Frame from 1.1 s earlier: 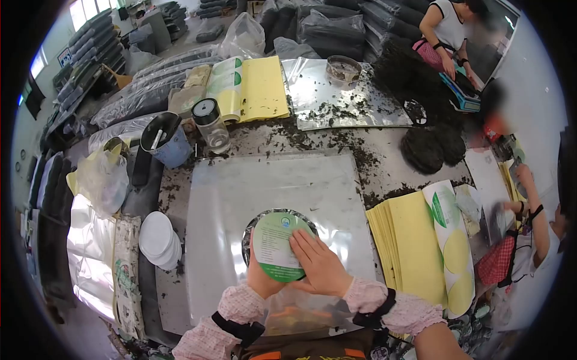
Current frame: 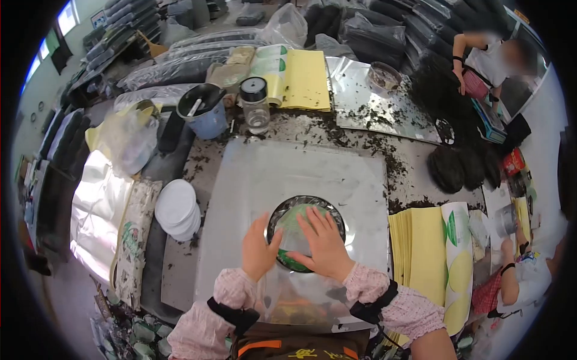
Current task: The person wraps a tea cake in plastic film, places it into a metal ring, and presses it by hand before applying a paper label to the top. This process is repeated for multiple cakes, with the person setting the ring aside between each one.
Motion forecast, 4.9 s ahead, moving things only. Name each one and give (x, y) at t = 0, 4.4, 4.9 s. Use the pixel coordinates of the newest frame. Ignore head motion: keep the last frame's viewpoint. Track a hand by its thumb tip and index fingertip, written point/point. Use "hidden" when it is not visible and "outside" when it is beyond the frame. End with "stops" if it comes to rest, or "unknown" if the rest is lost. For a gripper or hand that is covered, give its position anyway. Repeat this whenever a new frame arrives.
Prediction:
left hand: (278, 231)/(273, 213) (221, 305)/(226, 298) unknown
right hand: (290, 254)/(295, 217) (303, 300)/(307, 282) unknown

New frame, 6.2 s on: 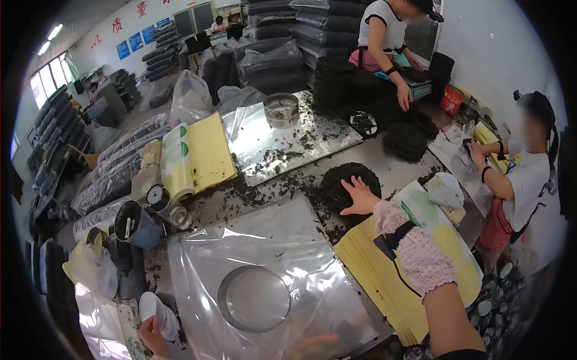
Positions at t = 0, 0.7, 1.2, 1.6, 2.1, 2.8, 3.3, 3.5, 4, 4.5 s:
clear plastic film sheet: (266, 283) (266, 283) (266, 283) (266, 283) (266, 283) (266, 283) (266, 283) (266, 283) (266, 283) (267, 296)
white paper disc: (151, 311) (254, 296) hidden hidden hidden hidden hidden hidden hidden hidden
dark round tea cake: (350, 187) (349, 191) (252, 296) (257, 297) (252, 300) (249, 299) hidden hidden hidden hidden
dark round tea cake: hidden hidden (342, 197) (342, 197) (342, 197) (273, 222) (256, 301) stops
left hand: (155, 321)/(154, 316) (263, 320)/(262, 315) (254, 325)/(229, 291) (257, 326)/(242, 278) (264, 310)/(251, 281) (228, 294)/(217, 276) (235, 302)/(234, 290) (257, 310)/(263, 290) (235, 314)/(226, 290) (203, 335)/(197, 328)
right hand: (342, 216)/(342, 180) (345, 208)/(342, 182) (266, 327)/(245, 302) (278, 308)/(253, 270) (248, 277)/(244, 263) (293, 263)/(277, 246) (245, 328)/(233, 293) (249, 327)/(240, 297) (253, 311)/(244, 296) (327, 284)/(332, 265)

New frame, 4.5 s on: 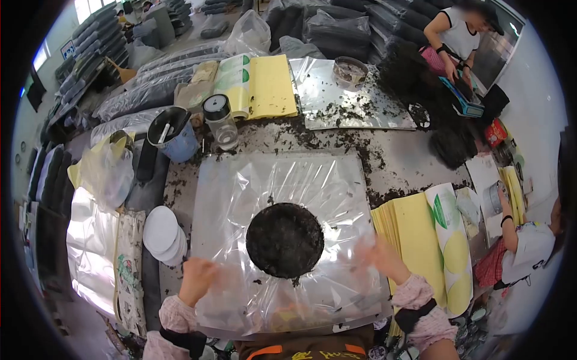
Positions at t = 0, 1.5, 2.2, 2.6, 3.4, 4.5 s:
metal ring mold: (295, 240) (295, 240) (295, 240) (295, 240) (295, 240) (328, 268)
dark round tea cake: (285, 240) (300, 238) (298, 241) (297, 242) (295, 238) (278, 245)
round green label: hidden hidden (458, 206) (452, 205) (302, 237) (257, 257)
left hand: (215, 266)/(210, 258) (288, 235)/(271, 215) (310, 259)/(303, 225) (312, 258)/(304, 224) (306, 260)/(306, 237) (298, 270)/(302, 256)
right hand: (361, 243)/(369, 226) (286, 249)/(282, 222) (376, 230)/(376, 227) (445, 216)/(445, 215) (293, 260)/(300, 219) (299, 252)/(301, 219)

